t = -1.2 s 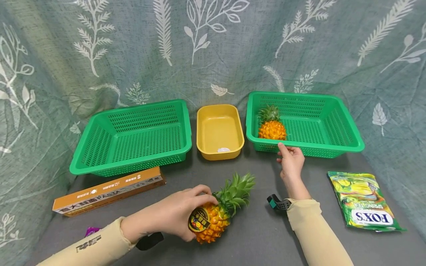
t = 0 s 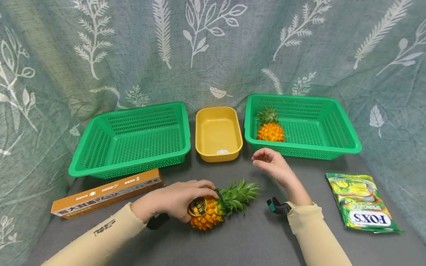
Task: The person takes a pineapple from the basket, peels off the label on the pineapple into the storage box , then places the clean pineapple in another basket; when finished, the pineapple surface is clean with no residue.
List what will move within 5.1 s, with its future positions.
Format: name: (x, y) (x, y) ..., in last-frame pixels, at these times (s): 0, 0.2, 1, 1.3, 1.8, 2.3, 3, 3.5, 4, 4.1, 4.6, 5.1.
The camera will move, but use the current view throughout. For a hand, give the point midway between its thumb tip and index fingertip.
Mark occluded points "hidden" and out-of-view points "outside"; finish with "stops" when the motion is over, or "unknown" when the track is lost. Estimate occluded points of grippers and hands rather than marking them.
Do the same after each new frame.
orange pineapple with green crown: (216, 207) (216, 207) (216, 205) (216, 204) (216, 202) (220, 192) (227, 178) (228, 177) (228, 176) (227, 176) (224, 178) (223, 180)
round black and gold label: (198, 207) (198, 206) (198, 203) (199, 203) (198, 199) (203, 188) (211, 172) stops
left hand: (195, 205) (195, 204) (189, 194) (191, 202) (192, 200) (195, 190) (203, 174) stops
right hand: (243, 161) (231, 180) (226, 197) (226, 197) (227, 195) (231, 186) (238, 174) (239, 173) (241, 156) (239, 153) (210, 151) (203, 160)

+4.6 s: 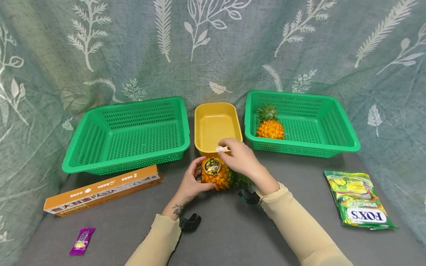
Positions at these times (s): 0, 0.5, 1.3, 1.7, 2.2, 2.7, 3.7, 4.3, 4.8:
round black and gold label: (212, 166) (211, 168) (211, 168) (209, 168) (204, 160) (216, 109) hidden (215, 144) (215, 144)
right hand: (210, 148) (202, 157) (203, 159) (202, 161) (202, 161) (211, 113) (209, 124) stops

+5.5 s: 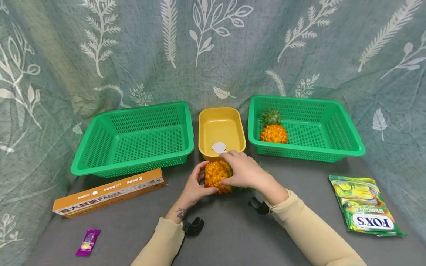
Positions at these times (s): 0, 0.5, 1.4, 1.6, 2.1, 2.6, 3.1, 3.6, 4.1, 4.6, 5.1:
orange pineapple with green crown: (222, 177) (222, 177) (224, 178) (224, 178) (222, 177) (227, 176) (229, 184) (238, 200) (247, 200) (246, 198) (248, 197)
left hand: (205, 173) (205, 173) (174, 165) (175, 161) (171, 155) stops
right hand: (211, 168) (210, 175) (209, 174) (209, 174) (206, 174) (199, 172) (206, 188) (225, 209) (237, 213) (231, 201) (244, 193)

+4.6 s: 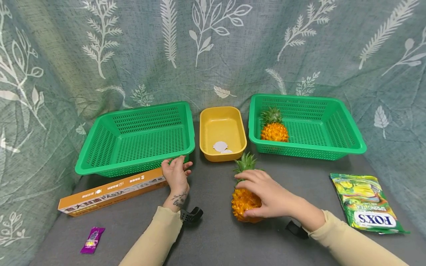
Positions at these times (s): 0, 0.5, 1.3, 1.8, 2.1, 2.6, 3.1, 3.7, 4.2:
orange pineapple with green crown: (247, 197) (248, 195) (248, 195) (252, 196) (256, 199) (265, 163) (287, 110) (313, 103) (314, 121)
right hand: (231, 199) (244, 192) (239, 195) (243, 200) (249, 203) (259, 167) (280, 113) (304, 104) (303, 119)

